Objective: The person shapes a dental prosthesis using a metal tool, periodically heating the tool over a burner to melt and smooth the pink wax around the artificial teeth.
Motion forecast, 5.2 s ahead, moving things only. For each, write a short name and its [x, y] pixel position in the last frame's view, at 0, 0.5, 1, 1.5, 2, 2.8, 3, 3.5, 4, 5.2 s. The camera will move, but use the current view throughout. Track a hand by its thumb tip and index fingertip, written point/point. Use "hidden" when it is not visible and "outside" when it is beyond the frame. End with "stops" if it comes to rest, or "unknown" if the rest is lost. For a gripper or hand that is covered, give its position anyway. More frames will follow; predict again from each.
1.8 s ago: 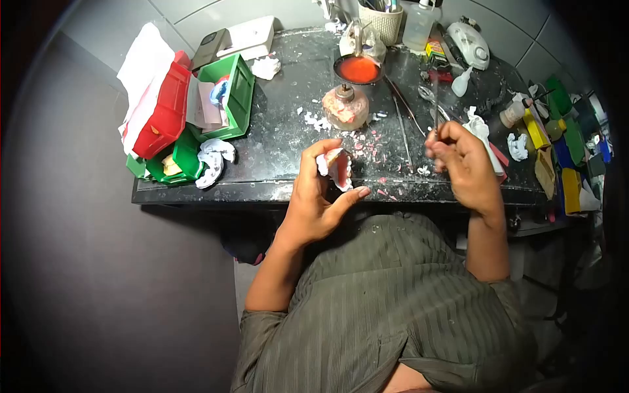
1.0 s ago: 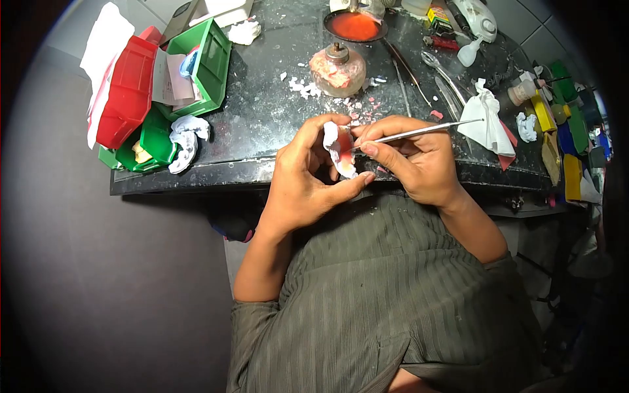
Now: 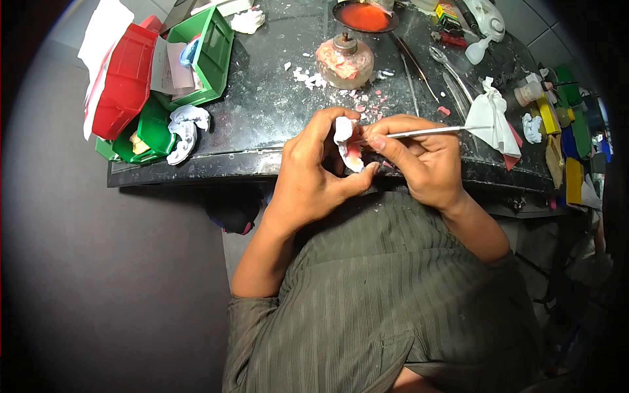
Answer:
dental cast with pink wax denture: [348, 143] [352, 146] [349, 145] [350, 146] [354, 147] [347, 145] [350, 145] [351, 146] [349, 146] [320, 155]
metal wax carving tool: [421, 133] [425, 147] [423, 132] [426, 145] [429, 138] [424, 131] [428, 135] [427, 138] [429, 129] [485, 99]
left hand: [371, 166]/[354, 116] [373, 168]/[358, 118] [374, 166]/[356, 119] [376, 165]/[358, 119] [373, 168]/[361, 119] [372, 168]/[356, 117] [376, 167]/[358, 118] [374, 167]/[358, 119] [375, 168]/[355, 119] [381, 209]/[311, 111]
right hand: [380, 140]/[371, 135] [380, 155]/[374, 151] [378, 150]/[371, 142] [383, 149]/[375, 143] [381, 157]/[374, 154] [382, 146]/[372, 139] [381, 153]/[374, 145] [379, 145]/[372, 143] [381, 148]/[372, 142] [467, 123]/[448, 121]

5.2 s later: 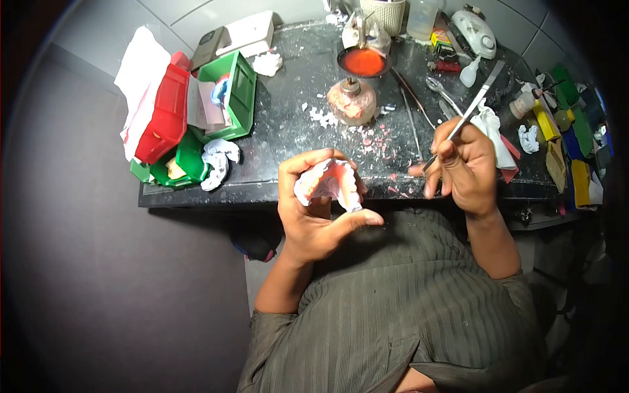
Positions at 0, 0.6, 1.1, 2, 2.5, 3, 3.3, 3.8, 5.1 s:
dental cast with pink wax denture: [330, 182] [345, 186] [353, 189] [358, 185] [321, 166] [310, 163] [308, 157] [312, 158] [317, 150]
metal wax carving tool: [462, 122] [431, 186] [433, 177] [430, 173] [511, 118] hidden hidden [589, 184] [584, 242]
left hand: [381, 223]/[322, 148] [382, 231]/[344, 156] [385, 226]/[351, 159] [383, 219]/[359, 159] [349, 186]/[318, 137] [324, 164]/[314, 129] [320, 165]/[310, 121] [324, 173]/[323, 135] [340, 164]/[334, 127]
right hand: [446, 146]/[434, 146] [384, 194]/[378, 186] [390, 186]/[384, 181] [389, 180]/[384, 180] [491, 124]/[485, 123] unknown

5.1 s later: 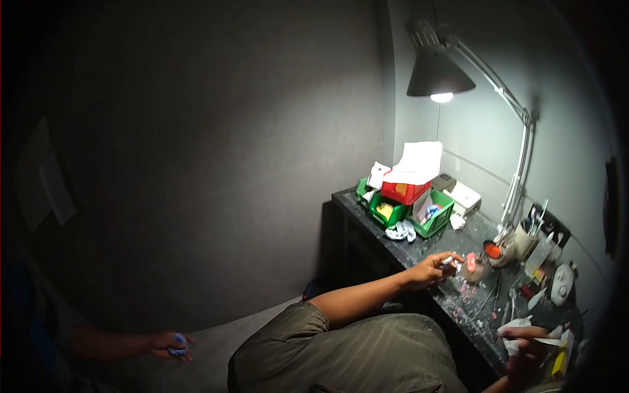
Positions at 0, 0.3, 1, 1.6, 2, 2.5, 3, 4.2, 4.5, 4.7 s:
dental cast with pink wax denture: [449, 263] [449, 265] [448, 270] [443, 264] [444, 275] [444, 277] [448, 282] [443, 278] stops
metal wax carving tool: [541, 340] [532, 333] [517, 322] [497, 316] [477, 292] [473, 291] [472, 293] [483, 286] [473, 293] [470, 296]

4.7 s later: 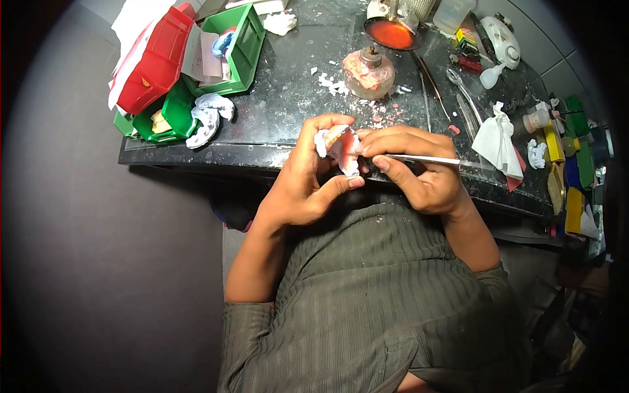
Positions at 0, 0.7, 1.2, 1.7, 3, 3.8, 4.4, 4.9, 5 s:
dental cast with pink wax denture: [340, 148] [344, 147] [347, 145] [344, 144] [349, 145] [344, 139] [332, 161] [337, 155] [337, 156]
metal wax carving tool: [421, 159] [426, 156] [427, 151] [427, 152] [426, 147] [435, 127] [432, 180] [430, 157] [433, 156]
left hand: [357, 184]/[347, 121] [356, 180]/[353, 120] [359, 177]/[356, 118] [362, 176]/[354, 120] [362, 172]/[358, 120] [363, 173]/[353, 114] [368, 173]/[317, 133] [368, 177]/[323, 127] [368, 180]/[325, 125]
right hand: [380, 158]/[371, 150] [379, 153]/[371, 148] [382, 155]/[374, 151] [382, 153]/[374, 152] [383, 152]/[376, 148] [410, 136]/[398, 138] [386, 162]/[382, 151] [384, 156]/[375, 150] [384, 159]/[375, 154]

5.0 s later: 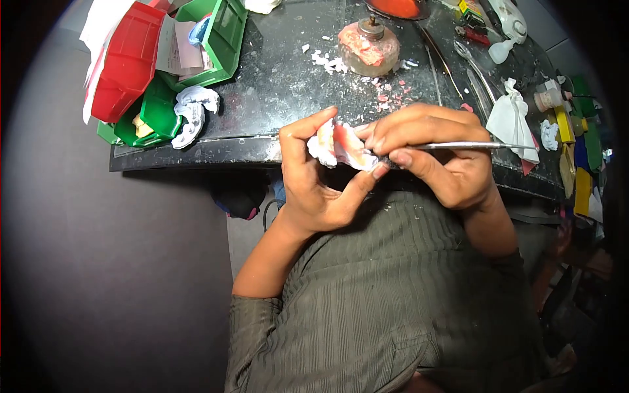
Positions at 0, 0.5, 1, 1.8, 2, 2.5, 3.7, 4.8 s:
dental cast with pink wax denture: [340, 145] [345, 150] [333, 138] [344, 142] [353, 128] [367, 134] [377, 139] [371, 130]
metal wax carving tool: [454, 146] [449, 144] [503, 98] [509, 115] [499, 120] [495, 126] [464, 177] [454, 184]
left hand: [378, 171]/[324, 111] [380, 192]/[346, 115] [350, 152]/[336, 110] [365, 176]/[337, 102] [329, 148]/[359, 115] [332, 134]/[381, 118] [359, 191]/[359, 89] [307, 165]/[364, 101]
right hand: [396, 150]/[386, 145] [397, 152]/[387, 150] [477, 91]/[463, 84] [477, 114]/[465, 102] [467, 118]/[456, 107] [459, 122]/[449, 114] [414, 169]/[412, 154] [414, 165]/[407, 151]

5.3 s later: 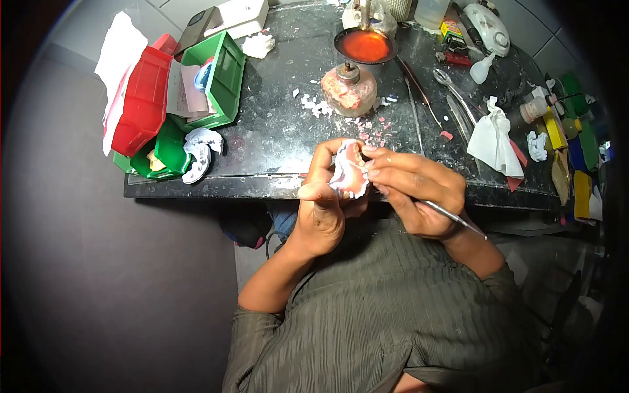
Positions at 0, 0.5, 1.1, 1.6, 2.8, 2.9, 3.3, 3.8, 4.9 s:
metal wax carving tool: [425, 201] [428, 200] [424, 202] [431, 203] [428, 207] [429, 202] [429, 203] [435, 208] [477, 184]
left hand: [294, 199]/[357, 147] [304, 178]/[360, 150] [311, 209]/[348, 139] [312, 208]/[348, 138] [319, 178]/[364, 158] [317, 181]/[365, 155] [335, 188]/[367, 153] [314, 173]/[367, 158] [293, 141]/[370, 158]
right hand: [384, 185]/[377, 176] [384, 188]/[380, 179] [383, 191]/[375, 183] [384, 189]/[376, 181] [383, 189]/[377, 182] [383, 181]/[378, 174] [386, 183]/[380, 171] [386, 189]/[383, 179] [424, 161]/[418, 156]

